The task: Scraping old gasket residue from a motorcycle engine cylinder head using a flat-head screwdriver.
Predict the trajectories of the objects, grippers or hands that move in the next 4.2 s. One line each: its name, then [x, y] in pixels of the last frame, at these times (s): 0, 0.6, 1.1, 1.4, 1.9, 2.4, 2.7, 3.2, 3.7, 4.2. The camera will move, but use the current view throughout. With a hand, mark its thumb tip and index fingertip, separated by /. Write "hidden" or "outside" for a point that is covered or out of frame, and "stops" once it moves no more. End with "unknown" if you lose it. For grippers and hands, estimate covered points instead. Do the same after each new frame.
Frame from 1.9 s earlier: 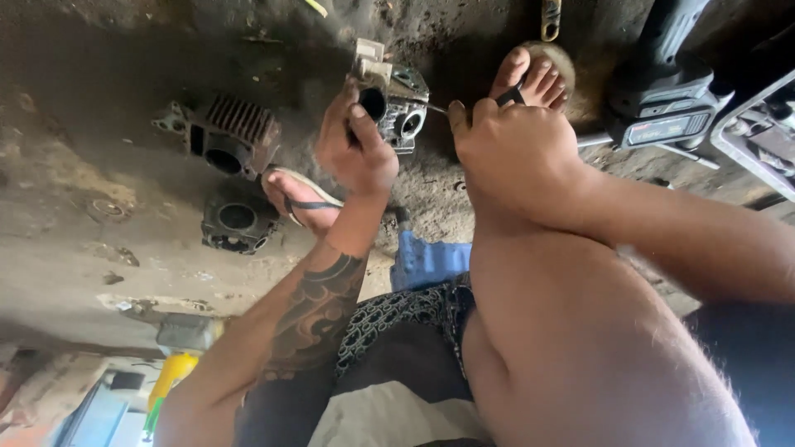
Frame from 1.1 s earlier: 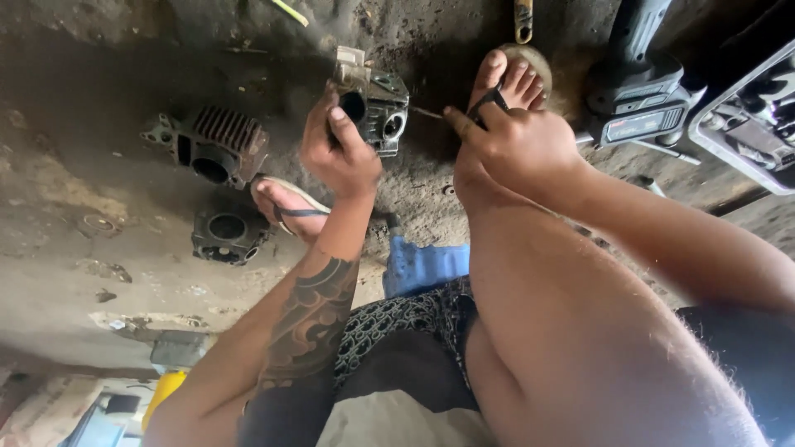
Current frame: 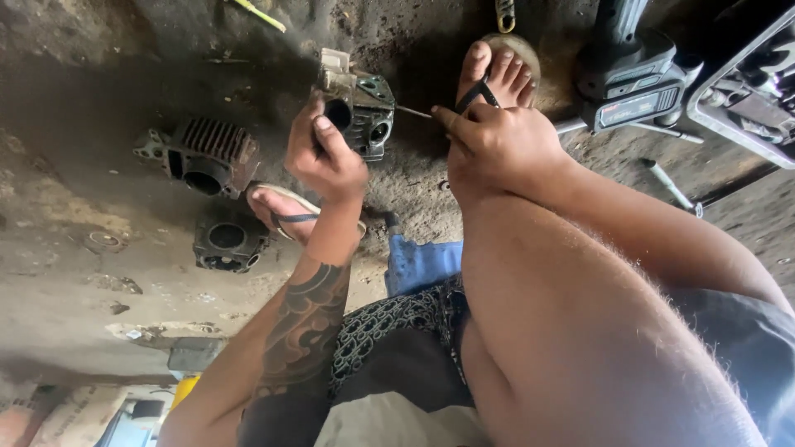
silver engine cylinder head: [356, 109] [352, 106] [352, 104] [353, 101] [353, 102] [354, 106] [352, 101] [350, 105] [344, 98] [348, 104]
flat-head screwdriver: [432, 118] [400, 105] [400, 108] [435, 102] [403, 102] [419, 106] [400, 101] [405, 101] [383, 89] [396, 94]
left hand: [322, 118]/[328, 97] [312, 114]/[319, 94] [319, 117]/[318, 94] [316, 111]/[317, 92] [312, 108]/[319, 88] [311, 115]/[318, 94] [314, 115]/[318, 92] [307, 112]/[316, 94] [303, 109]/[312, 90] [303, 118]/[315, 101]
right hand: [457, 140]/[438, 113] [424, 118]/[411, 97] [409, 111]/[405, 91] [448, 105]/[445, 86] [425, 95]/[421, 85] [425, 114]/[423, 97] [428, 97]/[420, 84] [421, 119]/[410, 97] [397, 96]/[388, 81] [414, 102]/[416, 95]

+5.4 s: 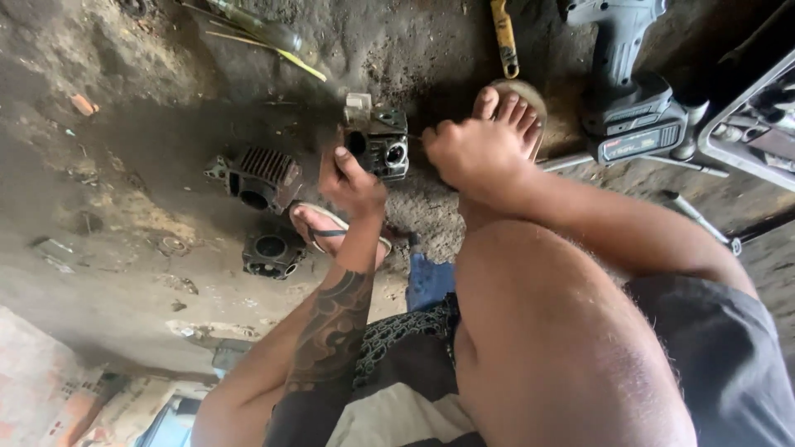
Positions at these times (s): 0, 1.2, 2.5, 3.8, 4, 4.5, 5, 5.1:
flat-head screwdriver: [419, 138] [429, 131] [410, 125] [417, 137] [402, 131] [412, 145] [485, 125] [503, 93]
left hand: [339, 149]/[346, 132] [339, 147]/[341, 128] [336, 143]/[342, 125] [334, 145]/[339, 125] [334, 142]/[336, 121] [343, 138]/[344, 124] [358, 141]/[349, 121] [394, 157]/[351, 123]
right hand: [450, 112]/[503, 71] [433, 144]/[432, 134] [422, 143]/[413, 124] [442, 155]/[421, 136] [441, 148]/[414, 121] [459, 172]/[452, 162] [491, 151]/[484, 139] [506, 127]/[505, 98]

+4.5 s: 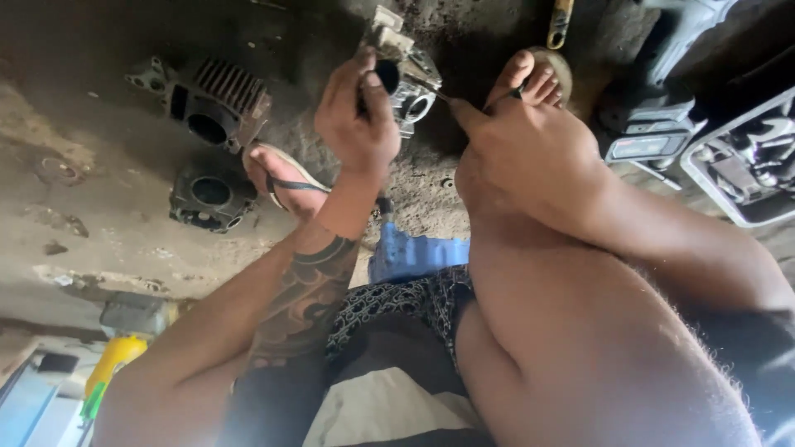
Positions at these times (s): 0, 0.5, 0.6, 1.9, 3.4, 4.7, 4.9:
silver engine cylinder head: [401, 77] [408, 80] [411, 84] [389, 104] [383, 81] stops
flat-head screwdriver: [448, 101] [532, 95] [556, 62] [530, 86] [462, 112] [432, 84] [447, 91]
left hand: [374, 73]/[371, 55] [384, 82]/[374, 52] [422, 110]/[379, 56] [398, 148]/[394, 63] [361, 110]/[349, 61] [363, 104]/[346, 54] [362, 104]/[349, 56]
right hand: [499, 144]/[489, 130] [532, 126]/[525, 111] [548, 102]/[555, 68] [520, 121]/[547, 73] [476, 124]/[472, 104] [441, 95]/[435, 64] [448, 105]/[445, 73]

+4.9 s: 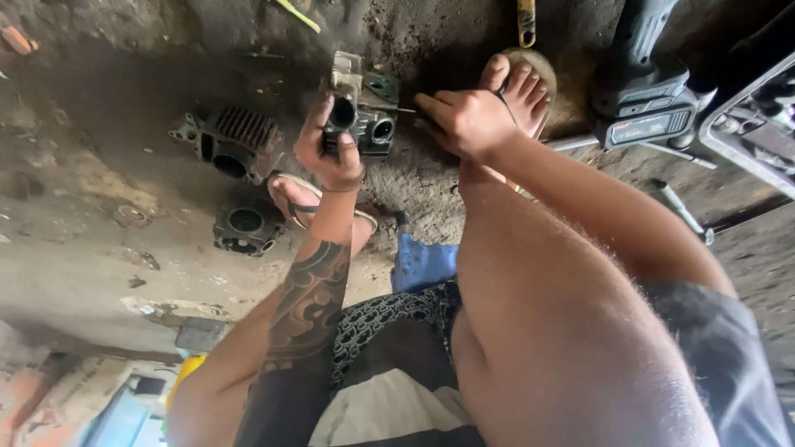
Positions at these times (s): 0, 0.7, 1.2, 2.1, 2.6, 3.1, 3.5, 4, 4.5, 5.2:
flat-head screwdriver: [419, 112] [416, 114] [458, 117] [401, 104] [443, 113] [412, 112] [414, 109] [401, 110] [424, 111] [402, 113]
left hand: [345, 135]/[330, 96] [345, 137]/[338, 112] [344, 135]/[333, 102] [340, 133]/[325, 97] [341, 133]/[324, 96] [345, 130]/[326, 94] [345, 132]/[327, 95] [343, 134]/[325, 96] [343, 134]/[329, 94] [354, 133]/[337, 102]
right hand: [422, 124]/[415, 96] [426, 123]/[422, 101] [459, 125]/[464, 104] [444, 121]/[422, 89] [459, 127]/[448, 103] [443, 124]/[414, 87] [458, 130]/[440, 96] [438, 135]/[438, 113] [447, 125]/[433, 94] [435, 133]/[445, 131]

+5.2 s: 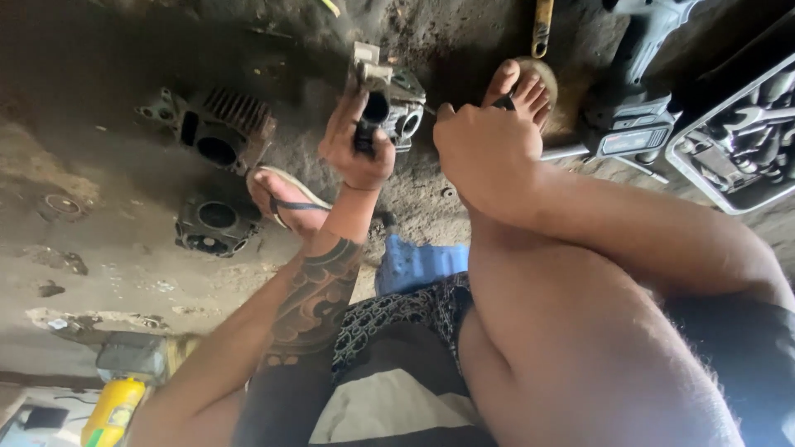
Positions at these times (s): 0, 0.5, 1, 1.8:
right hand: [464, 135]/[473, 134] [450, 117]/[445, 95] [458, 126]/[462, 120] [476, 172]/[452, 119]

